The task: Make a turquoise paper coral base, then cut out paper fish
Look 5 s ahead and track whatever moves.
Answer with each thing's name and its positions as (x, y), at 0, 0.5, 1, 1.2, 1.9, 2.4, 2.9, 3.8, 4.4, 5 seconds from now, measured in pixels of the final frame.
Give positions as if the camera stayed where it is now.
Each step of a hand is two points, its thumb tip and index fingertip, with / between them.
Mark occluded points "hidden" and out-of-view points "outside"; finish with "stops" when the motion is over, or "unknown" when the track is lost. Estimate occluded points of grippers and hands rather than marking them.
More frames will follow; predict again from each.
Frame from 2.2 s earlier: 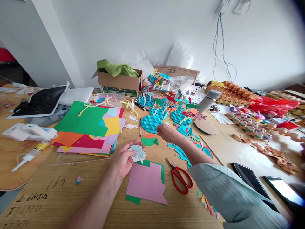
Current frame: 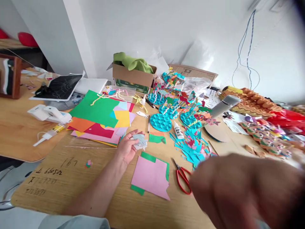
narrow white paper fish template: hidden hidden hidden hidden (150, 141) (139, 137) (140, 138) (142, 140) (142, 139) (140, 133)
bunch of white paper fish templates: (140, 141) (142, 144) (145, 145) (145, 146) (149, 147) (140, 142) (142, 142) (143, 145) (142, 145) (141, 147)
left hand: (140, 139)/(139, 131) (141, 142)/(141, 132) (143, 144)/(145, 132) (145, 144)/(145, 133) (154, 145)/(149, 142) (140, 140)/(137, 137) (140, 141)/(139, 136) (138, 140)/(140, 138) (140, 139)/(141, 136) (138, 133)/(136, 129)

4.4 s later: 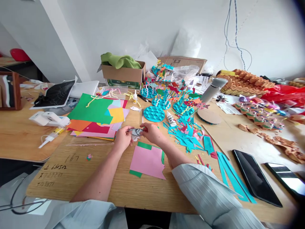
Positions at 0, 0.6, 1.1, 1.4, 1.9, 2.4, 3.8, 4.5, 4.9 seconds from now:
narrow white paper fish template: (136, 131) (133, 125) (153, 149) (172, 147) (178, 155) (180, 156) (175, 155) (160, 160) (147, 160)
pink paper sheet with jagged edge: (148, 162) (148, 162) (148, 162) (148, 162) (148, 159) (141, 143) (142, 166) (143, 172) (146, 177)
left hand: (134, 131)/(135, 128) (130, 125)/(128, 122) (140, 133)/(141, 132) (146, 165)/(150, 163) (151, 176)/(152, 169) (139, 152)/(138, 154) (138, 171)/(134, 171) (132, 165)/(133, 169) (137, 171)/(140, 162)
right hand: (142, 133)/(139, 128) (138, 126)/(137, 125) (160, 146)/(160, 147) (179, 149)/(178, 149) (187, 161)/(184, 159) (190, 163)/(186, 160) (184, 161)/(181, 159) (169, 161)/(169, 160) (154, 157)/(153, 158)

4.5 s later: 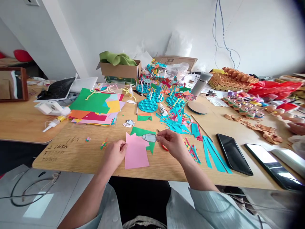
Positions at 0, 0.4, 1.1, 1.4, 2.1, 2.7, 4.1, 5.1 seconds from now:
narrow white paper fish template: (149, 137) (139, 140) stops
left hand: (126, 145)/(127, 148) (130, 146)/(132, 140) (137, 151)/(140, 144) stops
right hand: (156, 137)/(157, 138) (146, 139)/(145, 140) (147, 137)/(144, 137) (151, 133)/(148, 134) (147, 140)/(145, 140) (147, 140)/(144, 139) (151, 138)/(143, 141) (147, 117)/(147, 120)

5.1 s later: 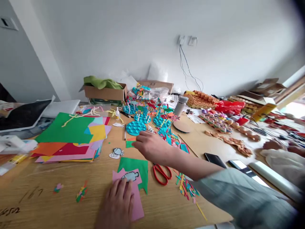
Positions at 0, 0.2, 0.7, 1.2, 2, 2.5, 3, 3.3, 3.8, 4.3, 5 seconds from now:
white pen with black ends: (125, 133) (127, 136) (133, 144) (141, 156) (134, 157) (132, 159) (131, 160) (131, 160) (132, 159) stops
right hand: (137, 149)/(137, 151) (124, 137)/(126, 140) (119, 132)/(123, 137) (151, 147)/(152, 147) (129, 158)/(131, 161) (128, 161)/(129, 165) (127, 163)/(128, 166) (127, 163)/(127, 166) (128, 162)/(128, 165) (129, 160)/(130, 164) (130, 159)/(131, 163)

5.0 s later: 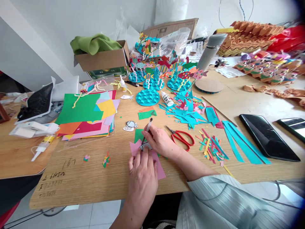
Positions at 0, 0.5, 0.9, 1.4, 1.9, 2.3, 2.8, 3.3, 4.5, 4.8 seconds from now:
white pen with black ends: (147, 129) (147, 129) (148, 129) (148, 128) (149, 128) (150, 127) (151, 126) (151, 127) (153, 129) (155, 128)
right hand: (144, 132)/(146, 135) (144, 132)/(146, 135) (144, 131)/(146, 134) (145, 130)/(147, 133) (146, 135)/(147, 137) (146, 135)/(147, 138) (147, 134)/(148, 138) (148, 134)/(149, 137) (149, 136)/(149, 139) (151, 135)/(151, 138)

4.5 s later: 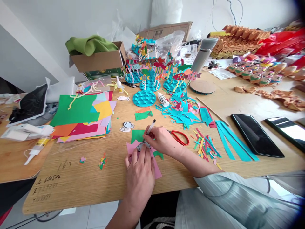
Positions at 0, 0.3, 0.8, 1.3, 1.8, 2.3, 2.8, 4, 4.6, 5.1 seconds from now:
white pen with black ends: (150, 130) (152, 128) (154, 126) stops

